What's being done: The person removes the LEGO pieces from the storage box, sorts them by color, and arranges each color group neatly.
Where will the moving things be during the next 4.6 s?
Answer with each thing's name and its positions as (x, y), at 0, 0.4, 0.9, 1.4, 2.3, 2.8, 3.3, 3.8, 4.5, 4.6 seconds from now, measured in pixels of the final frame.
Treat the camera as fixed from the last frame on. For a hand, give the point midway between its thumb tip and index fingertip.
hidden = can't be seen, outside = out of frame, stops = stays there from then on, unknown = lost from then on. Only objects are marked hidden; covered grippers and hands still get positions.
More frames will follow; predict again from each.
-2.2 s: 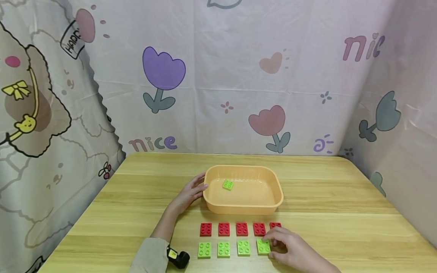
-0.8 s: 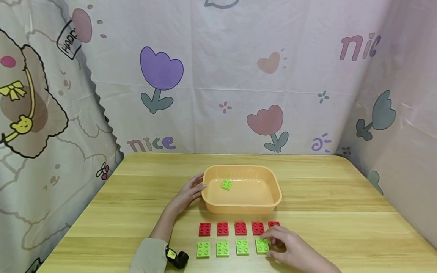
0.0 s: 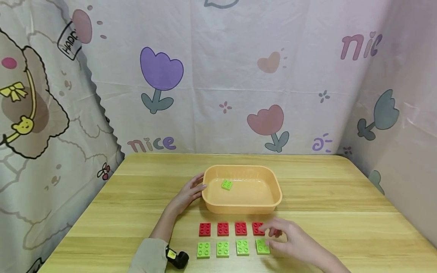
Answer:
lime green square LEGO brick: (227, 184) (227, 184) (227, 184) (227, 184) (226, 184) (226, 185) (228, 185) (232, 186) (240, 186) (241, 187)
right hand: (259, 239) (252, 220) (239, 197) (229, 186) (224, 187) (224, 187) (225, 187) (230, 188) (238, 189) (239, 190)

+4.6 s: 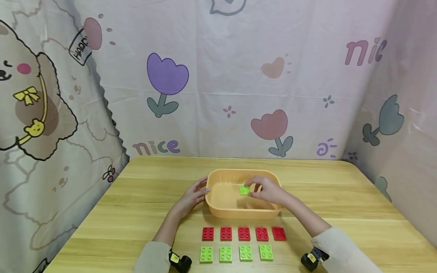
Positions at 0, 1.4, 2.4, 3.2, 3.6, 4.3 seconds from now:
lime green square LEGO brick: (244, 190) (261, 207) (273, 229) (281, 245) (282, 249) (284, 251)
right hand: (243, 193) (261, 211) (272, 233) (279, 249) (279, 252) (281, 256)

